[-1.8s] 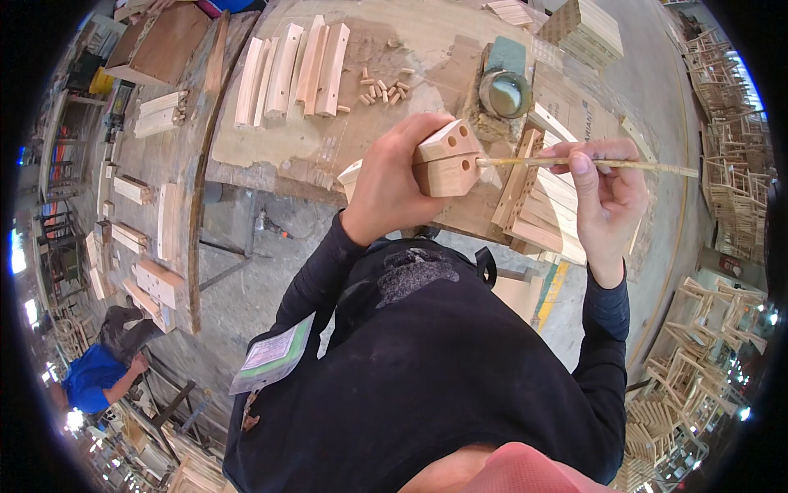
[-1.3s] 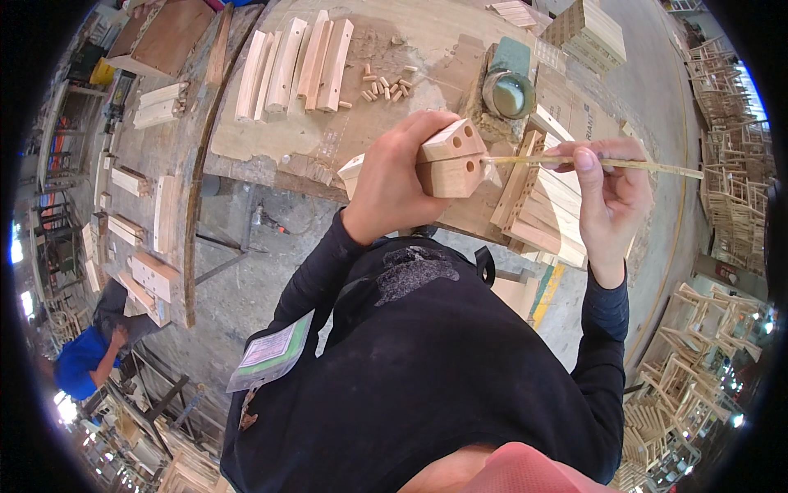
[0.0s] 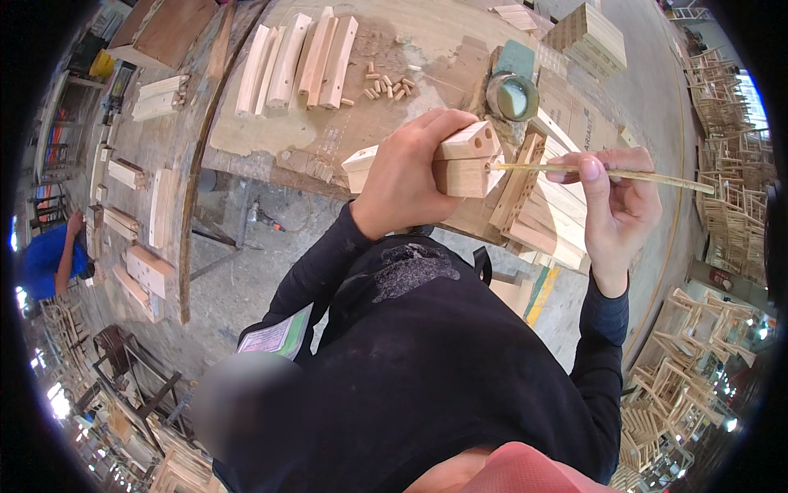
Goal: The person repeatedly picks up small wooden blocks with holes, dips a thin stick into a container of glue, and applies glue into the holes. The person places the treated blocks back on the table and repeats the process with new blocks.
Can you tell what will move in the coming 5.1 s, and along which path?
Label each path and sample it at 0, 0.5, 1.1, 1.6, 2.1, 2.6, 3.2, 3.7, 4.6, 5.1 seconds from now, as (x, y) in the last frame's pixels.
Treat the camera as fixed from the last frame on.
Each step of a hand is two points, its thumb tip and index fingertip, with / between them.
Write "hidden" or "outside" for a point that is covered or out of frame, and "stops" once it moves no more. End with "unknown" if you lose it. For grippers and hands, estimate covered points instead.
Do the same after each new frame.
thin glue stick: (603, 171) (619, 163) (611, 151) (615, 152) (617, 134) (556, 126) (560, 117) (589, 149) (602, 107) (600, 115)
pair of drilled wooden blocks: (436, 165) (442, 168) (447, 173) (445, 168) (440, 159) (427, 152) (427, 155) (429, 163) (373, 96) (245, 105)
left hand: (470, 182)/(473, 126) (473, 185)/(482, 131) (475, 189)/(491, 138) (473, 186)/(488, 136) (466, 178)/(476, 126) (453, 169)/(455, 121) (450, 171)/(453, 124) (455, 181)/(466, 132) (393, 123)/(385, 82) (204, 114)/(218, 98)
right hand: (586, 159)/(589, 157) (613, 154)/(616, 152) (589, 137)/(594, 143) (593, 135)/(598, 145) (606, 126)/(606, 123) (545, 121)/(548, 124) (576, 120)/(565, 116) (568, 142)/(576, 135) (612, 106)/(605, 102) (614, 114)/(603, 110)

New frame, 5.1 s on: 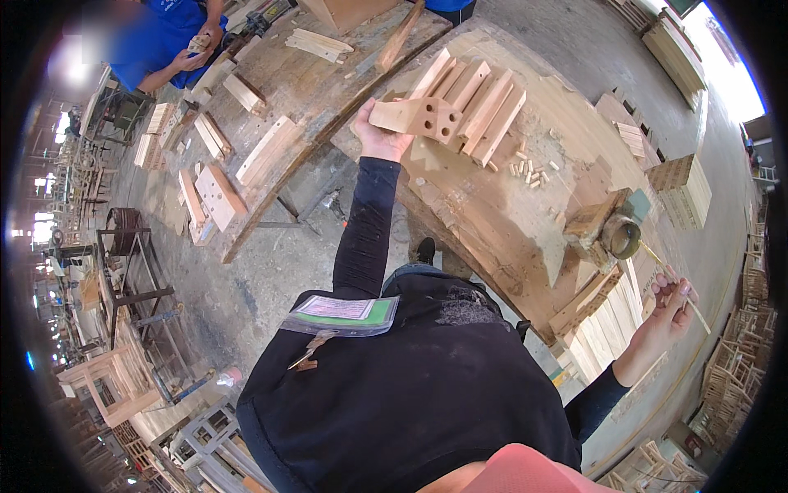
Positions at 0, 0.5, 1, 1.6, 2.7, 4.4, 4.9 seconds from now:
thin glue stick: (675, 281) (671, 309) (622, 407) (632, 353) (618, 356) (636, 281) (632, 270)
pair of drilled wooden blocks: (412, 118) (466, 96) (456, 92) stops
pair of drilled wooden blocks: hidden hidden hidden hidden (620, 310) (578, 258) (578, 247)
left hand: (368, 100)/(387, 95) (487, 72)/(465, 65) (540, 207)/(554, 193) (623, 279)/(635, 269) (619, 327)/(622, 314) (578, 283)/(592, 251) (575, 267)/(590, 239)
right hand: (684, 285)/(678, 277) (679, 311)/(675, 304) (639, 396)/(639, 388) (615, 344)/(636, 342) (625, 340)/(641, 340) (631, 268)/(629, 270) (636, 272)/(634, 266)

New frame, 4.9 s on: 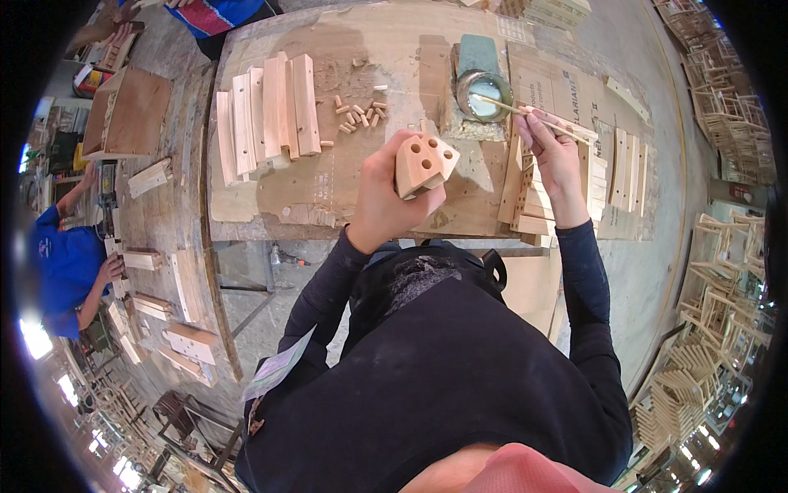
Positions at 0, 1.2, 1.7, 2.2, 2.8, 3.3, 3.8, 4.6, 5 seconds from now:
thin glue stick: (532, 117) (579, 154) (582, 154) (587, 160) (582, 171) (596, 170) (584, 162) (593, 164) (587, 164)
pair of drilled wooden blocks: (425, 165) (423, 180) (424, 180) (426, 183) (428, 190) (431, 192) (433, 197) stops
left hand: (440, 184)/(431, 145) (449, 195)/(447, 147) (447, 195)/(445, 146) (454, 197)/(452, 153) (457, 204)/(455, 161) (459, 207)/(458, 161) (470, 210)/(464, 162) (462, 213)/(457, 160) (461, 216)/(459, 166)
right hand: (537, 116)/(531, 111) (553, 155)/(558, 145) (559, 150)/(564, 142) (574, 153)/(578, 146) (551, 171)/(560, 158) (580, 164)/(584, 154) (550, 160)/(558, 153) (579, 153)/(582, 148) (557, 162)/(570, 153)

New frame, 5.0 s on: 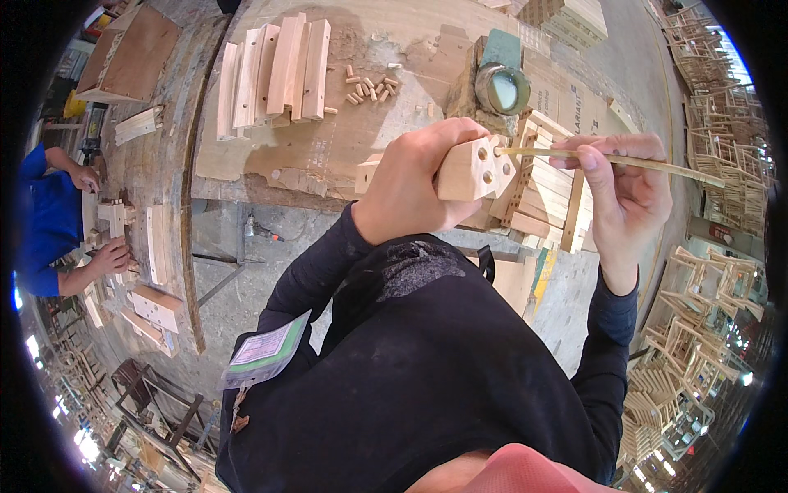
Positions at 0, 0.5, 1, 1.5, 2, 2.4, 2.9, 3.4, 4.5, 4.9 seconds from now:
thin glue stick: (612, 157) (619, 162) (622, 170) (624, 179) (666, 164) (498, 207) (499, 171) (558, 147) (564, 124) (563, 128)
pair of drilled wooden blocks: (448, 171) (451, 171) (451, 171) (452, 176) (390, 138) (432, 128) (460, 133) (419, 115) (424, 143) (425, 143)
left hand: (474, 193)/(482, 142) (479, 195)/(486, 141) (479, 194)/(488, 142) (482, 196)/(490, 148) (380, 96)/(389, 79) (357, 94)/(382, 89) (443, 171)/(418, 107) (445, 141)/(422, 86) (458, 167)/(433, 119) (458, 167)/(434, 119)
right hand: (586, 150)/(598, 145) (586, 157)/(610, 150) (590, 156)/(609, 153) (591, 165)/(607, 162) (665, 168)/(650, 147) (460, 202)/(493, 106) (450, 154)/(483, 93) (584, 129)/(556, 82) (558, 119)/(556, 118) (530, 115)/(532, 114)

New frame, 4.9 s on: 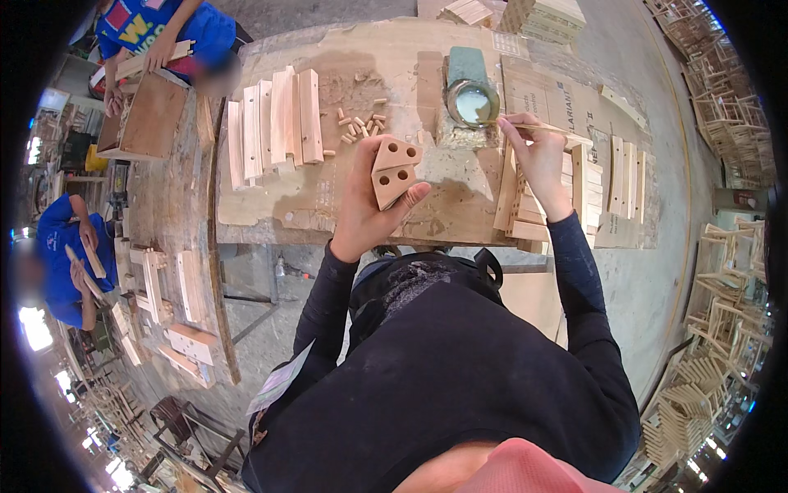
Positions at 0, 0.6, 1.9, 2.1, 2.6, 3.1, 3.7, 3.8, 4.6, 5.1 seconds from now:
thin glue stick: (539, 127) (526, 119) (556, 145) (557, 147) (561, 141) (553, 142) (562, 101) (543, 106) (528, 117) (542, 135)
pair of drilled wooden blocks: (395, 171) (407, 171) (407, 188) (407, 187) (410, 187) (414, 194) (406, 184) (404, 183) (396, 176) (401, 181)
left hand: (430, 188)/(399, 148) (432, 188)/(409, 146) (441, 197)/(428, 156) (441, 196)/(428, 155) (446, 196)/(434, 156) (451, 202)/(439, 160) (438, 194)/(425, 152) (434, 194)/(420, 153) (423, 187)/(411, 149) (432, 188)/(421, 148)
right hand: (504, 123)/(507, 121) (520, 114)/(516, 112) (521, 148)/(527, 139) (523, 149)/(529, 140) (534, 139)/(538, 133) (507, 146)/(514, 140) (530, 102)/(535, 103) (520, 105)/(526, 107) (527, 111)/(519, 113) (532, 129)/(529, 128)

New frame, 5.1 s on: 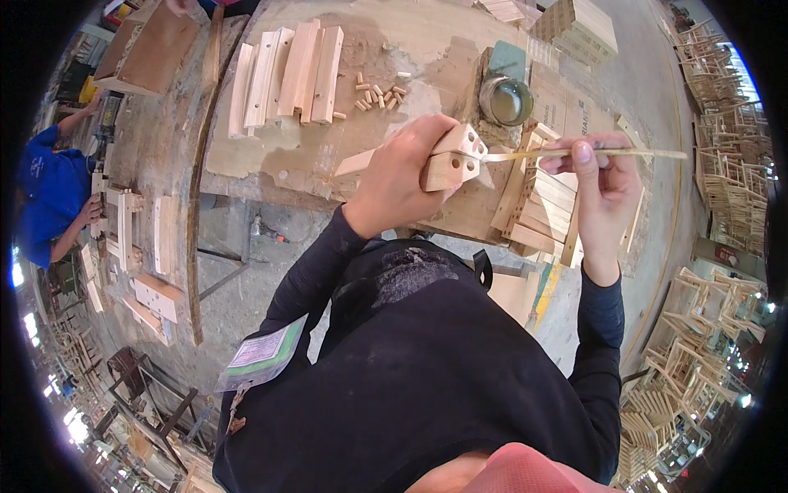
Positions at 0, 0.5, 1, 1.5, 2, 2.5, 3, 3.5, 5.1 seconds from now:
thin glue stick: (586, 153) (586, 170) (591, 177) (594, 175) (585, 166) (587, 170) (644, 130) (614, 120) (617, 259)
pair of drilled wooden blocks: (427, 160) (424, 167) (423, 172) (426, 172) (425, 172) (422, 169) (307, 111) (258, 90) (424, 66)
single drilled wooden block: (573, 229) (573, 229) (573, 229) (573, 229) (573, 229) (573, 229) (573, 229) (573, 229) (609, 237)
left hand: (456, 175)/(457, 131) (459, 180)/(458, 133) (451, 184)/(460, 139) (459, 182)/(462, 135) (459, 182)/(466, 133) (460, 179)/(466, 132) (250, 78)/(280, 67) (228, 68)/(241, 62) (564, 151)/(572, 140)
right hand: (579, 144)/(575, 143) (544, 166)/(553, 160) (548, 170)/(556, 166) (556, 168)/(562, 164) (531, 159)/(541, 161) (537, 160)/(548, 160) (649, 126)/(637, 118) (613, 109)/(603, 108) (621, 238)/(620, 232)

